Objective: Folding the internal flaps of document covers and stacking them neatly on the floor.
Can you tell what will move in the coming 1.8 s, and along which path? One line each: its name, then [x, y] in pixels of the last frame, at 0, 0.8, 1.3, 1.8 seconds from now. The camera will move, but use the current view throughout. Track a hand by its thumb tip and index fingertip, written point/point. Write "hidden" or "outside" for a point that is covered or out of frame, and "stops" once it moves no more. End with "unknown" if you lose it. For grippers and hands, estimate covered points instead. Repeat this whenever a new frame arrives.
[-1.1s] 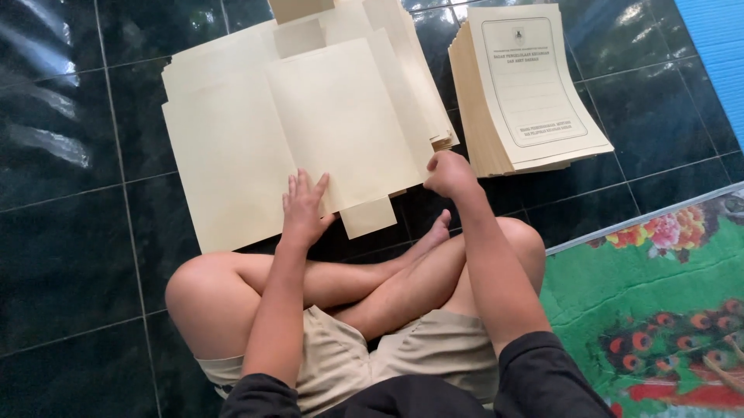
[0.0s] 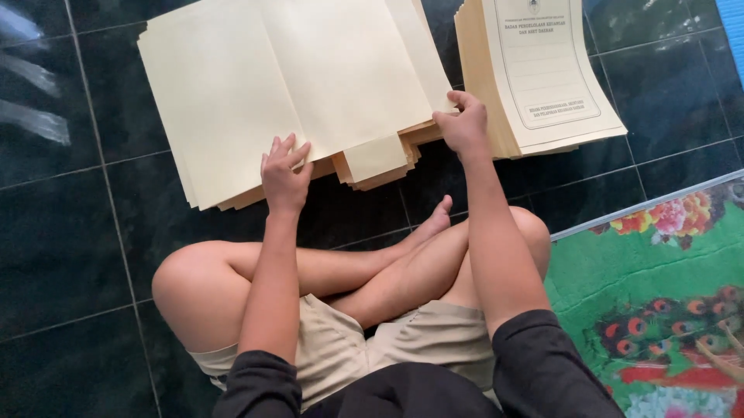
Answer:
left hand: [310, 162]/[310, 144] [334, 182]/[339, 194] [347, 174]/[342, 194] [337, 170]/[338, 174]
right hand: [433, 114]/[451, 95] [388, 163]/[411, 167] [407, 163]/[411, 173] [398, 161]/[409, 158]

